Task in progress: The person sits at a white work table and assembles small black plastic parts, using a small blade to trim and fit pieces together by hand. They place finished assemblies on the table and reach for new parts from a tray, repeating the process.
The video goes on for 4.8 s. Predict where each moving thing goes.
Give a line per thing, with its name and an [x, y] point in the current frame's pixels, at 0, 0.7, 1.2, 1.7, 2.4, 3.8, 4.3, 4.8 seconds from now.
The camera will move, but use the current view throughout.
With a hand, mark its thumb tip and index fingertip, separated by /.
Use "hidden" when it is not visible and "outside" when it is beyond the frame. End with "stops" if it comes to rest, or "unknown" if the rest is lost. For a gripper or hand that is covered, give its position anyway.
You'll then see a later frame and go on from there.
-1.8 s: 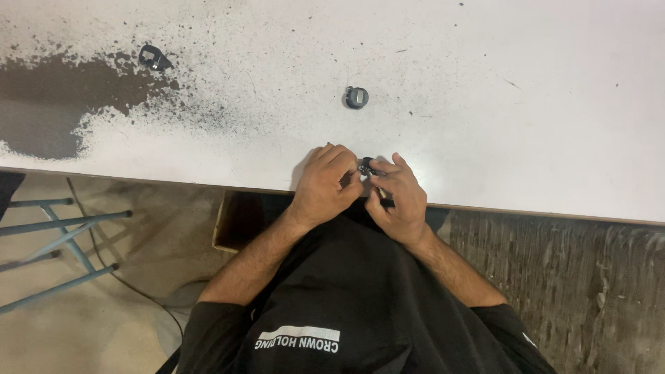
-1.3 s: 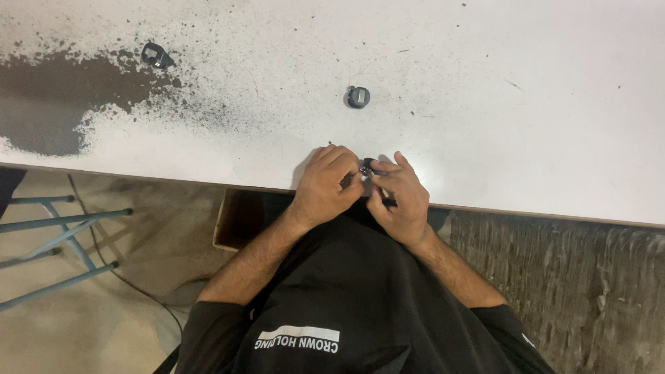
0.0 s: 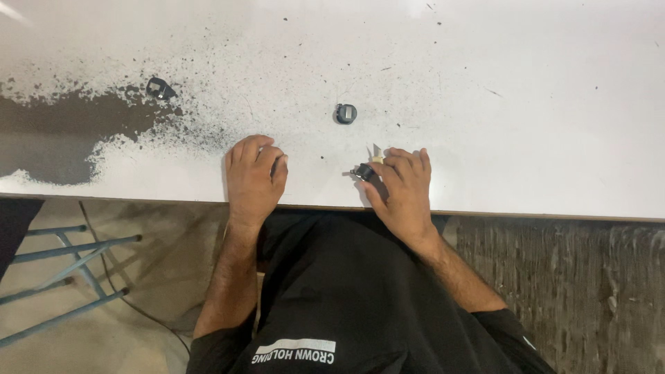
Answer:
small black plastic bobbin: [363, 171] [459, 130] stops
small black plastic bobbin: [346, 113] [346, 113] [347, 116] [290, 158] [356, 172] [364, 173] stops
small blade with taped handle: [377, 156] [492, 120] [430, 145] [421, 148] [417, 150] [385, 159] [375, 196] [374, 197]
left hand: [285, 160]/[281, 157] [275, 171]/[265, 152] [342, 129]/[350, 106] [297, 164]/[289, 147] [360, 186]/[359, 155] [353, 187]/[347, 177] stops
right hand: [364, 186]/[373, 165] [457, 143]/[474, 127] [424, 163]/[426, 156] [423, 170]/[420, 157] [425, 170]/[417, 159] [373, 184]/[379, 170] [369, 198]/[373, 189] [369, 195]/[371, 188]

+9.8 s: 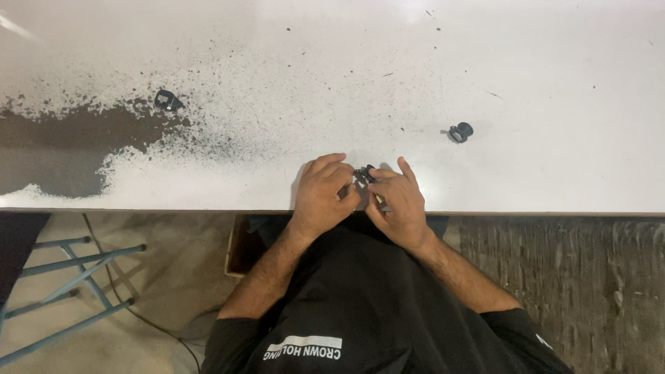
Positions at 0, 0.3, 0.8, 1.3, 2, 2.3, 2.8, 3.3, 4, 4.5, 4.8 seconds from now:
small blade with taped handle: [378, 202] [396, 167] [378, 161] [378, 166] [377, 169] [377, 166] [377, 167] [377, 167] [378, 166] [385, 188] [378, 205]
left hand: [350, 185]/[351, 178] [344, 178]/[347, 156] [348, 179]/[354, 162] [347, 186]/[350, 176] [348, 182]/[348, 175] [346, 185]/[347, 177] [350, 181]/[348, 176] [349, 184]/[346, 179] [351, 184]/[345, 182] [359, 191]/[350, 189] [358, 193]/[352, 192]
right hand: [371, 195]/[372, 190] [398, 183]/[391, 176] [365, 191]/[375, 167] [365, 195]/[377, 176] [365, 198]/[374, 178] [366, 196]/[375, 177] [366, 197]/[375, 178] [366, 197]/[375, 179] [368, 195]/[377, 176] [379, 198]/[385, 190] [370, 202]/[376, 193]

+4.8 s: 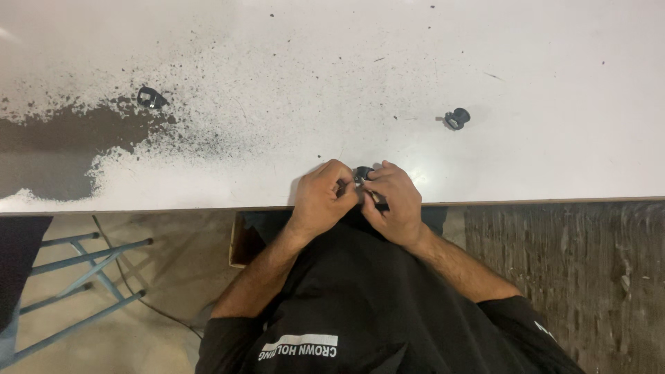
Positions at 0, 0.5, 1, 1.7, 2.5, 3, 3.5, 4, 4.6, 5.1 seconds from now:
small black plastic bobbin: [362, 175] [362, 174] [362, 174] [494, 7] stops
small black plastic bobbin: [151, 99] [151, 99] [151, 99] [151, 99] [151, 99] [145, 100] [155, 105] [282, 134] [356, 169] [363, 170]
small blade with taped handle: [372, 195] [372, 196] [371, 196] [370, 186] [369, 175] [366, 169] [365, 166] [366, 168] [371, 151] [379, 155]
left hand: [352, 184]/[345, 183] [353, 184]/[348, 183] [352, 185]/[347, 185] [289, 168]/[287, 167] [125, 158]/[116, 154] [145, 77]/[132, 85] [170, 92]/[147, 76] [283, 141]/[281, 129] [351, 181]/[359, 155] [353, 178]/[348, 178]
right hand: [364, 192]/[369, 184] [363, 193]/[367, 184] [363, 194]/[365, 186] [349, 219]/[346, 216] [373, 183]/[372, 180] [374, 182]/[369, 180] [372, 178]/[367, 176] [373, 181]/[364, 178] [359, 186]/[364, 160] [363, 183]/[374, 164]

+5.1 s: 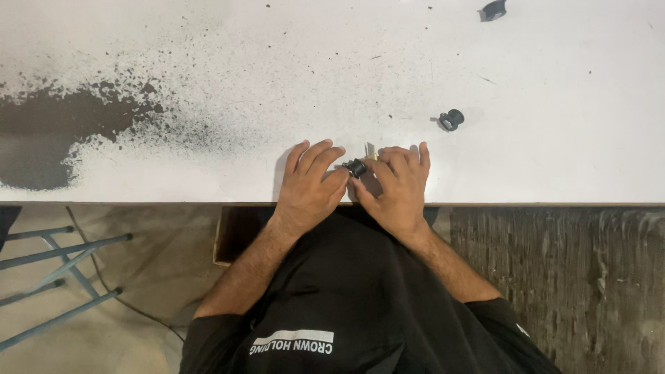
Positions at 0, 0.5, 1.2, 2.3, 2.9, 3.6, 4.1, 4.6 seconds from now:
small blade with taped handle: [372, 154] [367, 192] [366, 194] [367, 195] [363, 191] [365, 178] [360, 148] [359, 155]
left hand: [346, 177]/[341, 176] [344, 179]/[342, 175] [348, 183]/[346, 180] [343, 176]/[342, 170] [340, 176]/[342, 170] [333, 175]/[329, 176] [334, 165]/[332, 160] [334, 175]/[332, 168]
right hand: [355, 182]/[367, 163] [363, 194]/[364, 186] [358, 191]/[360, 184] [358, 189]/[362, 187] [355, 186]/[358, 182] [369, 185]/[367, 184] [348, 179]/[356, 156] [347, 187]/[354, 167]

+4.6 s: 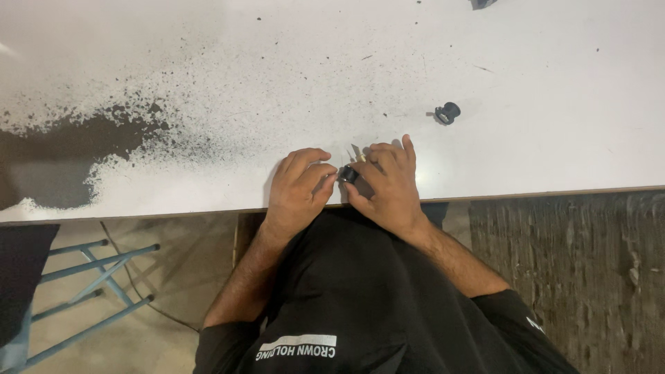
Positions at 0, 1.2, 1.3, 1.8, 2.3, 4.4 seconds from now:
small blade with taped handle: [359, 156] [356, 160] [357, 159] [369, 189] [367, 197] hidden
left hand: [334, 177]/[331, 170] [330, 181]/[326, 176] [330, 181]/[326, 177] [341, 184]/[335, 180] [346, 185]/[338, 184] [146, 190]/[139, 184]
right hand: [349, 188]/[354, 168] [348, 192]/[354, 172] [349, 191]/[355, 172] [363, 191]/[366, 183] [359, 195]/[360, 187] unknown

